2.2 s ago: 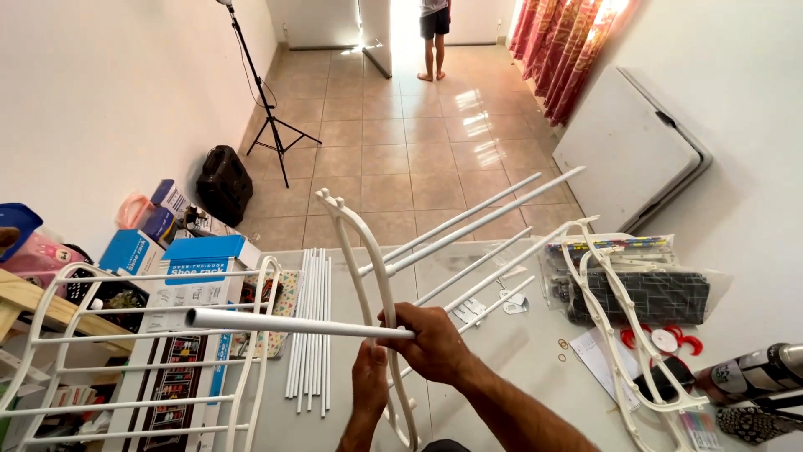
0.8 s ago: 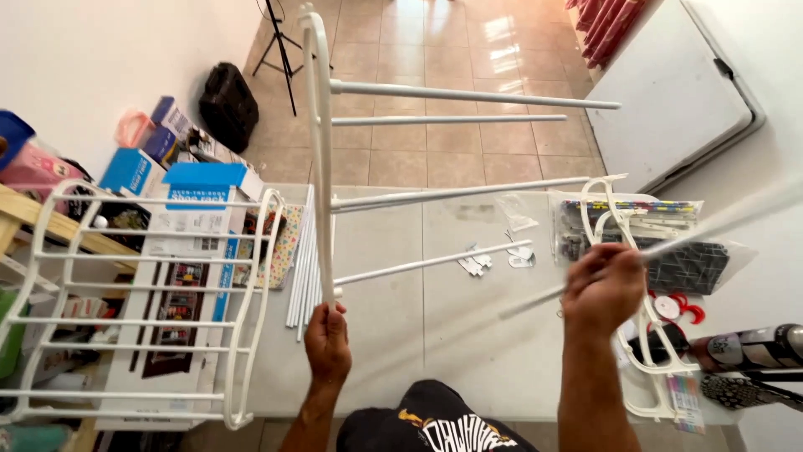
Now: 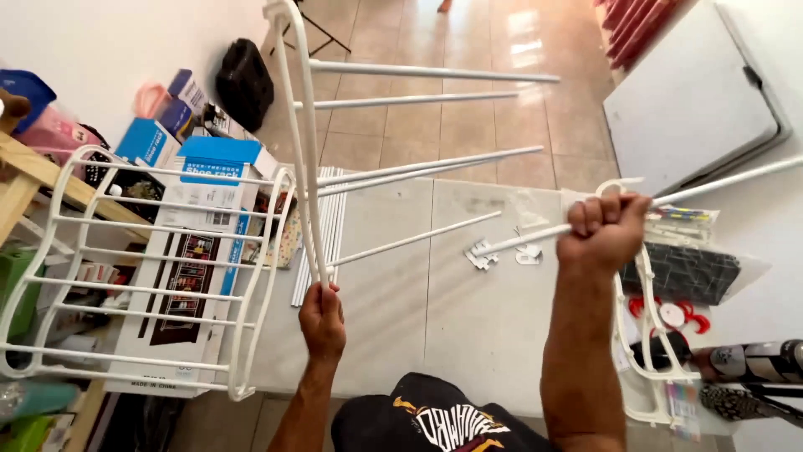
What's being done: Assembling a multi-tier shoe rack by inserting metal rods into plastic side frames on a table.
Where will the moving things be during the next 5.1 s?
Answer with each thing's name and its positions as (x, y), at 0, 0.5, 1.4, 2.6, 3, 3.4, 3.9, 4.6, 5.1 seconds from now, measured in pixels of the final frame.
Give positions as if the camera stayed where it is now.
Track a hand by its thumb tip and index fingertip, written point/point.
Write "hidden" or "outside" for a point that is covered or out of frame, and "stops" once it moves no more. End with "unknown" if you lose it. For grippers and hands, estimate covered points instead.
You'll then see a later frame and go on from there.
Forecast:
white wavy side frame with rods fitted: (305, 157) (301, 166) (287, 174) (271, 171) (277, 172) (277, 162) (319, 150) (360, 140) (371, 135)
white metal rod: (640, 206) (469, 281) (476, 233) (513, 243) (518, 243) (503, 244) (498, 274) (507, 245) (624, 243)
left hand: (326, 294)/(338, 300) (325, 297)/(337, 302) (316, 304)/(330, 309) (314, 305)/(324, 311) (316, 304)/(327, 309) (317, 294)/(330, 299) (346, 267)/(359, 275) (367, 266)/(384, 273) (372, 260)/(393, 271)
right hand: (616, 199)/(595, 207) (502, 253)/(496, 245) (505, 289)/(500, 304) (525, 304)/(523, 317) (527, 304)/(524, 319) (540, 305)/(524, 300) (511, 307)/(508, 319) (518, 276)/(530, 271) (597, 228)/(595, 206)

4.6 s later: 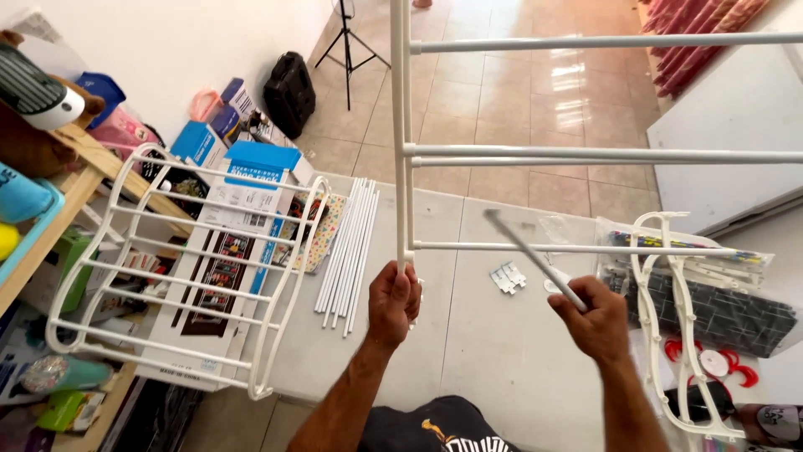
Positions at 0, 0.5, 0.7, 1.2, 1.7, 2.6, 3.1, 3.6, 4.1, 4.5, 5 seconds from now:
white wavy side frame with rods fitted: (404, 151) (413, 147) (412, 142) (388, 183) (370, 182) (397, 196) (395, 203) (399, 204) (393, 218) (407, 284) (400, 295)
white metal rod: (542, 266) (670, 277) (671, 274) (591, 359) (541, 312) (569, 303) (575, 310) (582, 312) (572, 312) (544, 338) (514, 321)
left hand: (399, 274)/(415, 283) (405, 269)/(424, 281) (400, 262)/(421, 268) (414, 239)/(419, 246) (388, 249)/(397, 254) (407, 271)/(440, 290) (410, 286)/(422, 292) (412, 284)/(432, 292) (410, 270)/(415, 274) (418, 292)/(420, 295) (407, 297)/(401, 292)
right hand: (552, 299)/(565, 295) (642, 258)/(641, 235) (654, 260)/(642, 246) (606, 331)/(581, 344) (534, 315)/(541, 316) (556, 304)/(566, 302) (542, 316)/(556, 310) (540, 309)/(552, 316) (517, 314)/(536, 311) (495, 333)/(513, 339) (470, 316)/(486, 323)

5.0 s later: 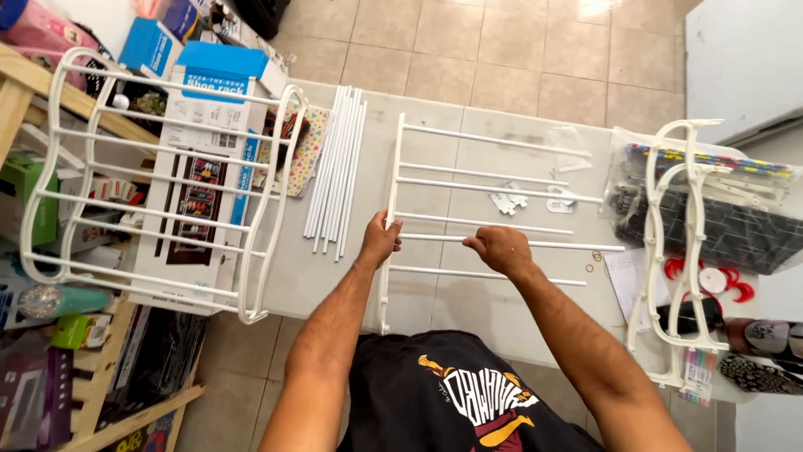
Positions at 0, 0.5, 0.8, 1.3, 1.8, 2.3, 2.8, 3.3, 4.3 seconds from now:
white wavy side frame with rods fitted: (393, 216) (393, 192) stops
white metal rod: (512, 242) (485, 237) stops
white metal rod: hidden hidden (336, 163) (329, 152) (502, 194) (495, 301) (485, 297) (479, 297) (476, 299)
left hand: (398, 220)/(393, 214) (342, 262)/(341, 259) (335, 253)/(331, 255) (327, 256)/(333, 271) (409, 328)/(405, 328) (363, 263)/(375, 265) (391, 294)/(388, 267) (399, 285)/(388, 270) (399, 282)/(386, 279)
right hand: (465, 239)/(482, 245) (464, 234)/(475, 227) (458, 255)/(472, 239) (405, 284)/(409, 276) (491, 228)/(479, 231) (470, 298)/(471, 297) (465, 295)/(466, 296) (460, 294)/(461, 294) (454, 291)/(460, 301)

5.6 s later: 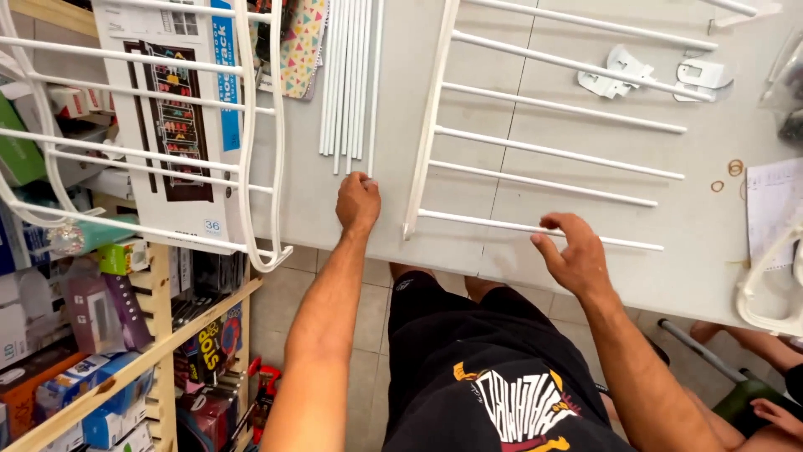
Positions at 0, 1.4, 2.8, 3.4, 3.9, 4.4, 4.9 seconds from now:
white wavy side frame with rods fitted: (437, 88) (437, 96) (434, 95) (432, 100) (420, 90) (428, 97) (429, 99)
white metal rod: (375, 69) (564, 279) (514, 266) (521, 262) (522, 259) (532, 252) (523, 260)
left hand: (374, 185)/(368, 183) (419, 248)/(408, 216) (402, 242)/(409, 231) stops
right hand: (531, 237)/(541, 222) (533, 270)/(526, 265) (496, 255)/(495, 266) (486, 251)/(498, 261) (482, 249)/(490, 254) (480, 244)/(494, 253) (480, 246)/(490, 261)

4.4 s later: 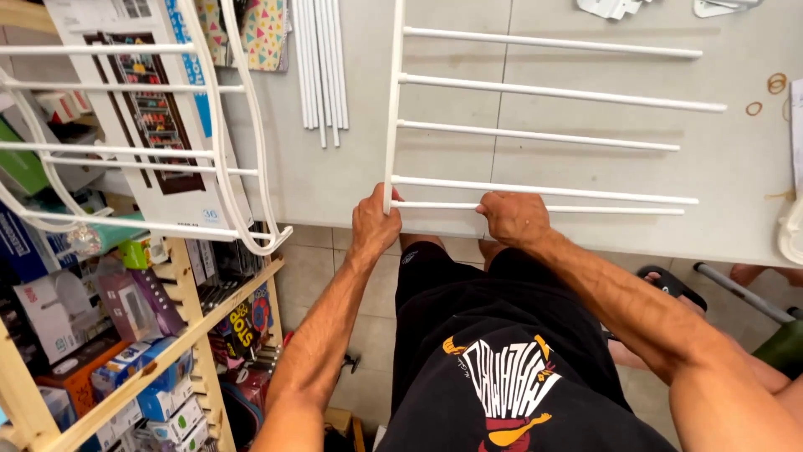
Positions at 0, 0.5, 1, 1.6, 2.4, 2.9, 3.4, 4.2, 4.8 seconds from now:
white wavy side frame with rods fitted: (397, 50) (398, 53) (398, 50) (391, 51) (389, 49) (395, 50) (383, 37) (443, 74) (447, 74)
white metal rod: (562, 93) (562, 93) (562, 93) (562, 93) (562, 93) (562, 93) (598, 49) (398, 38) (397, 73)
white metal rod: (546, 191) (546, 191) (546, 191) (546, 191) (546, 191) (546, 191) (610, 178) (410, 187) (412, 200)
white metal rod: (537, 208) (530, 217) (535, 211) (542, 197) (546, 200) (539, 208) (600, 212) (491, 280) (495, 253)
left hand: (390, 214)/(396, 206) (391, 213)/(397, 204) (390, 210)/(397, 203) (393, 210)/(399, 203) (400, 210)/(403, 203) (399, 213)/(402, 205) (418, 222)/(423, 209) (485, 213)/(486, 206) (400, 233)/(397, 224)
right hand: (476, 207)/(492, 215) (477, 208)/(491, 223) (467, 208)/(482, 215) (463, 202)/(475, 206) (461, 202)/(463, 206) (454, 203)/(466, 216) (503, 270)/(513, 246) (451, 303)/(441, 288) (576, 291)/(576, 256)

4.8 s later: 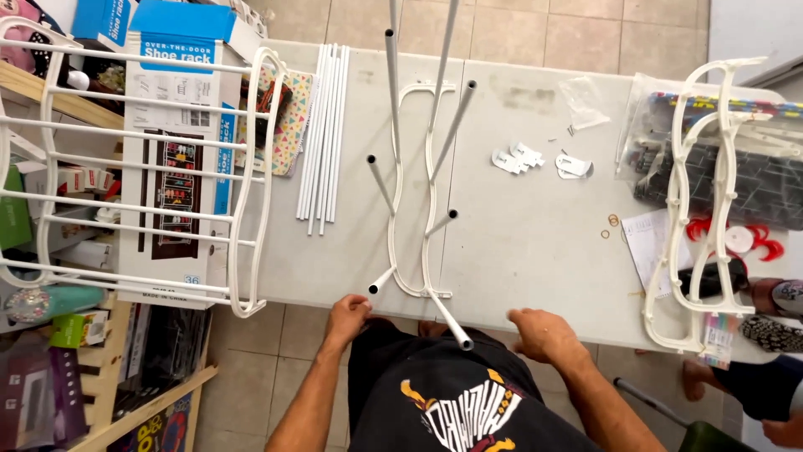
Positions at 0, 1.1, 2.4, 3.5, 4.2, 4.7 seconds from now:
white wavy side frame with rods fitted: (415, 191) (428, 201) (449, 221) stops
white metal rod: (381, 186) (461, 215) (526, 240) stops
white metal rod: (383, 279) (549, 302) (604, 245) stops
white metal rod: (449, 319) (518, 228) (627, 193) stops
white wavy plastic side frame: (704, 186) (704, 186) (718, 186) outside (560, 330) (450, 252)
left hand: (371, 305)/(368, 300) (428, 336)/(451, 298) (330, 218)/(308, 211) (389, 285)/(390, 269) (322, 292)/(343, 303) (224, 254)/(245, 268)
right hand: (512, 347)/(510, 322) (558, 308)/(554, 303) (666, 249)/(692, 250) outside (653, 432)/(591, 342) (642, 346)/(604, 311)

